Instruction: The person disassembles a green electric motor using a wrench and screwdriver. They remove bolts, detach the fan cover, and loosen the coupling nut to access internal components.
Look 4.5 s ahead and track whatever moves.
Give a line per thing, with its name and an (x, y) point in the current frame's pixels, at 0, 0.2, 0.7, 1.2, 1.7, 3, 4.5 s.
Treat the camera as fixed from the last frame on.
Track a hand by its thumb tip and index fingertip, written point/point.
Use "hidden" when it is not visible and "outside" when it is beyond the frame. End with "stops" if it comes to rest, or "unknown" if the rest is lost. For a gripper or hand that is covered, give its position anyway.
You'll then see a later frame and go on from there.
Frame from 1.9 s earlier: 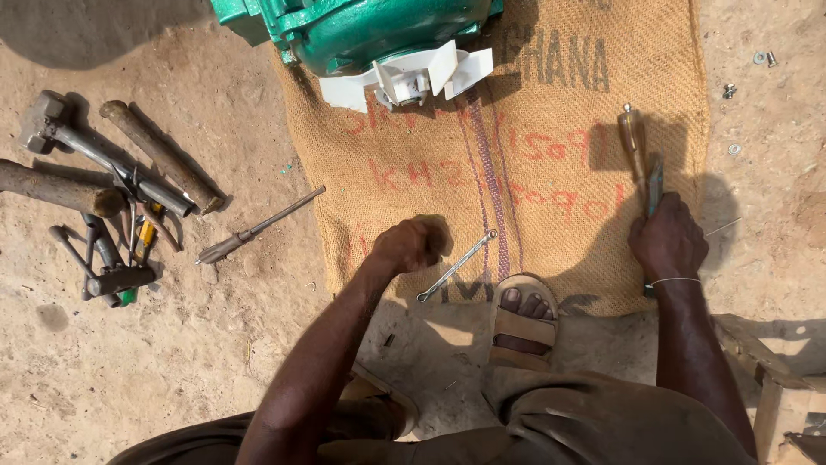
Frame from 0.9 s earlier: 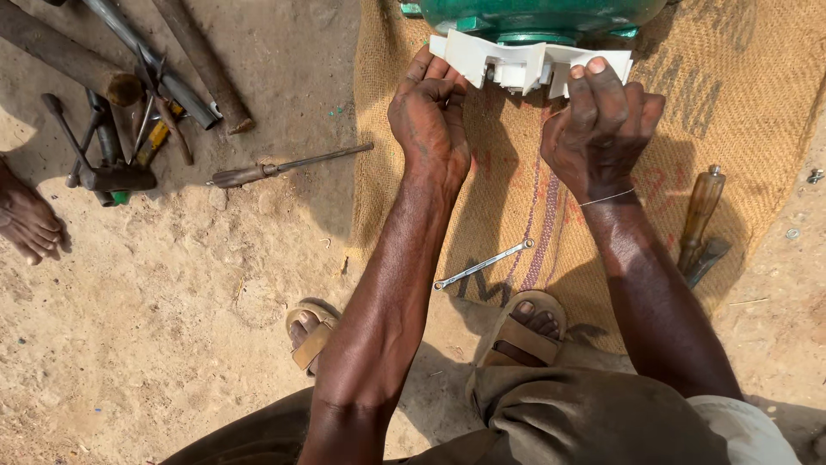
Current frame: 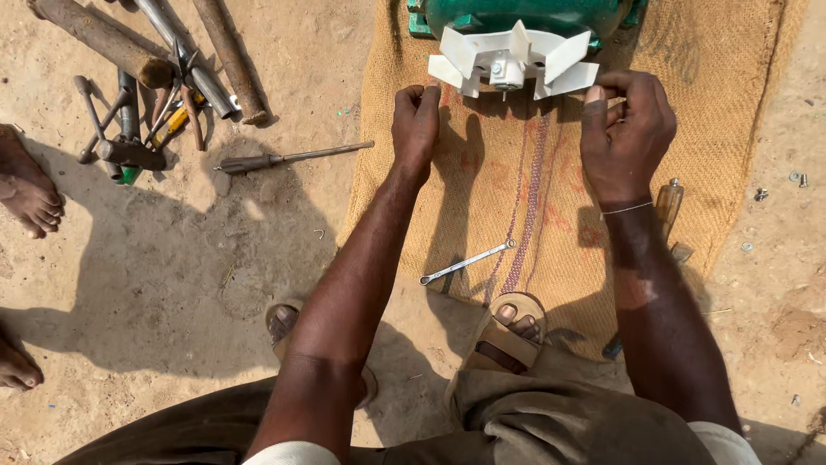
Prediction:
white plastic motor fan: (511, 65) (502, 58) (506, 69) (492, 78) (498, 74) (526, 84) (532, 82)
silver ring wrench: (467, 262) (467, 262) (467, 262) (467, 262) (467, 262) (504, 145) (569, 106)
left hand: (440, 81)/(429, 85) (441, 45)/(449, 63) (448, 60)/(447, 73) (435, 70)/(431, 88) (391, 179)/(385, 160) (481, 103)/(499, 57) (486, 83)/(511, 70)
right hand: (587, 91)/(594, 88) (556, 44)/(566, 65) (579, 61)/(543, 70) (589, 182)/(584, 179) (556, 251)/(557, 244) (488, 162)/(499, 154) (586, 111)/(591, 122)

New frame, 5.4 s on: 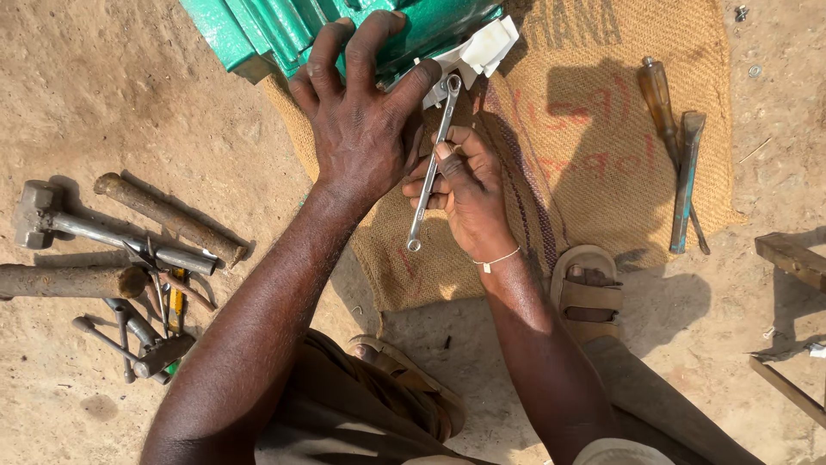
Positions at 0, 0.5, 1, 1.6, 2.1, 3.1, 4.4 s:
silver ring wrench: (434, 163) (473, 143) (570, 52) (419, 164) (446, 164) (410, 160) (416, 162)
left hand: (425, 105)/(426, 82) (412, 103)/(423, 85) (405, 102)/(428, 75) (406, 90)/(424, 77) (393, 90)/(425, 76) stops
right hand: (446, 150)/(437, 144) (466, 124)/(458, 129) (552, 62)/(548, 71) (428, 147)/(417, 146) (444, 147)/(429, 153) (419, 146)/(400, 141) (422, 155)/(409, 145)

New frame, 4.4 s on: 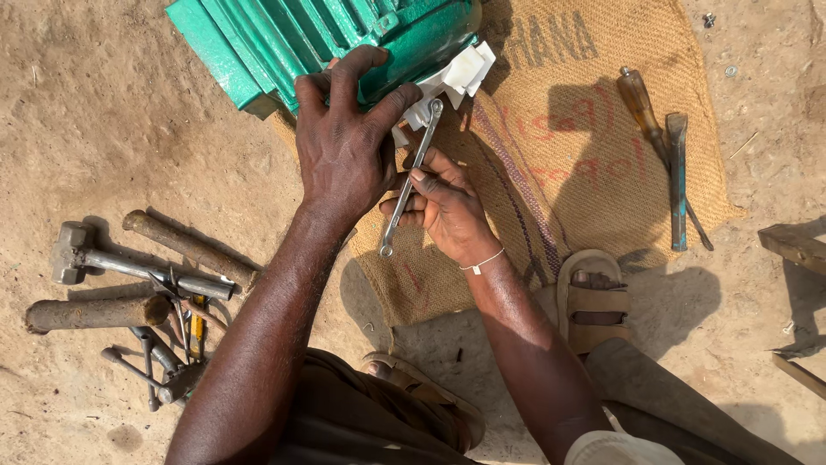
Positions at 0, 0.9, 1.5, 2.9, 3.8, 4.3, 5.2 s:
silver ring wrench: (412, 178) (531, 108) (407, 173) (404, 169) (506, 117) (461, 86) (445, 99)
left hand: (386, 115)/(411, 92) (378, 122)/(413, 93) (396, 125)/(415, 91) (395, 133)/(415, 88) (386, 131)/(415, 83) (396, 126)/(402, 60) (392, 121)/(403, 66)
right hand: (418, 172)/(406, 164) (525, 107)/(509, 120) (419, 156)/(400, 154) (415, 157)/(396, 147) (466, 127)/(473, 127) (443, 98)/(443, 90) (447, 93)/(450, 79)

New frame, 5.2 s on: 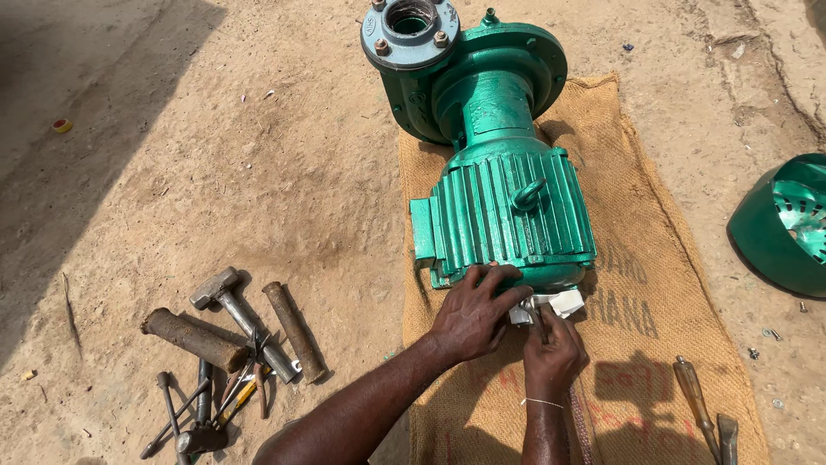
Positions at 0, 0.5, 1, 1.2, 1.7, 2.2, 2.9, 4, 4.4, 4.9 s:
white plastic motor fan: (545, 306) (544, 306) (529, 313) (526, 313) (528, 316) (525, 318) (529, 320) (527, 319) (530, 321) (542, 322)
silver ring wrench: (537, 323) (539, 321) (525, 338) (566, 335) (580, 310) (584, 311) (582, 322) (581, 325) (597, 326) (503, 382)
left hand: (501, 319)/(526, 290) (501, 319)/(527, 289) (483, 309)/(486, 292) (480, 321)/(461, 345) (479, 319)/(470, 354) (481, 323)/(471, 346) (484, 323)/(474, 349) (492, 335)/(499, 314) (507, 346)/(500, 316) (507, 330)/(511, 315)
right hand: (540, 320)/(546, 312) (541, 323)/(542, 311) (537, 324)/(538, 321) (554, 321)/(571, 318) (567, 310)/(569, 326) (566, 315)/(559, 320) (569, 320)/(564, 321) (571, 312)/(567, 309) (592, 330)/(573, 335) (524, 360)/(508, 357)

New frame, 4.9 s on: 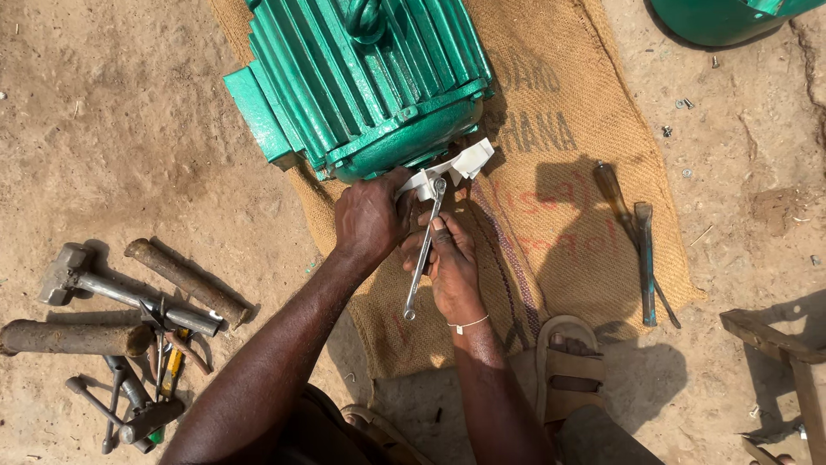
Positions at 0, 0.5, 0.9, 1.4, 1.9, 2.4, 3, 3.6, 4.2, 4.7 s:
silver ring wrench: (423, 249) (413, 244) (482, 191) (427, 246) (418, 242) (503, 157) (428, 249) (413, 240) (417, 243) (443, 246)
left hand: (410, 196)/(411, 177) (402, 201)/(412, 182) (399, 202)/(412, 177) (403, 207)/(410, 173) (406, 210)/(410, 171) (402, 198)/(413, 170) (400, 198)/(410, 171) (415, 215)/(410, 173) (417, 214)/(412, 177) (400, 201)/(410, 174)
right hand: (438, 220)/(423, 221) (436, 216)/(422, 215) (483, 194)/(483, 201) (442, 221)/(432, 218) (434, 215)/(424, 212) (493, 170)/(497, 170) (442, 222)/(434, 218) (434, 214)/(426, 210) (433, 214)/(425, 209) (447, 217)/(434, 208)

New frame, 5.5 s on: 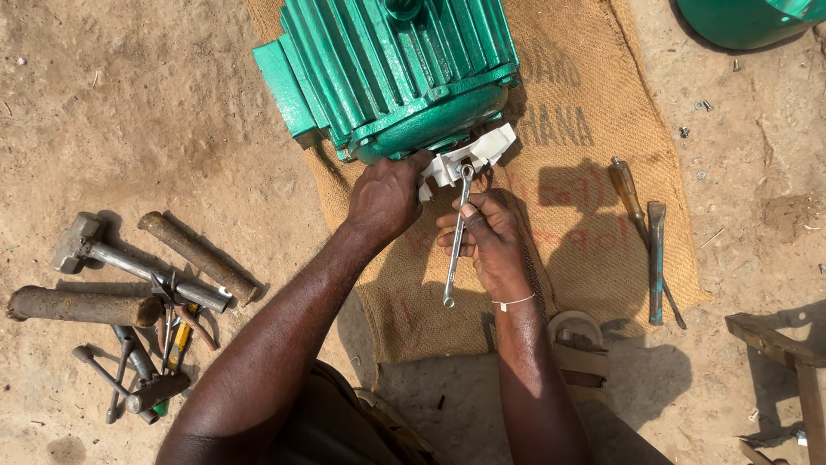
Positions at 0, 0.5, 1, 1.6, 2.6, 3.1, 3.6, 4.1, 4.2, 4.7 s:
white plastic motor fan: (467, 158) (466, 157) (464, 160) (466, 156) (470, 200) (492, 236) (786, 133) (768, 132) stops
silver ring wrench: (458, 236) (435, 229) (514, 164) (489, 180) (503, 136) (557, 228) (729, 209) (580, 212) (581, 214) (414, 228)
left hand: (415, 186)/(427, 157) (417, 189)/(426, 157) (416, 187)/(427, 159) (421, 185)/(434, 154) (448, 227)/(443, 224) (447, 200)/(443, 207) (454, 223)/(446, 207) (432, 260)/(433, 229) (425, 249)/(423, 218) (400, 192)/(403, 178)
right hand: (472, 207)/(461, 204) (452, 201)/(443, 197) (523, 147)/(519, 161) (464, 177)/(469, 167) (493, 138)/(483, 152) (537, 229)/(537, 223) (755, 171)/(741, 168) (570, 214)/(576, 208) (570, 214)/(576, 209) (427, 216)/(417, 205)

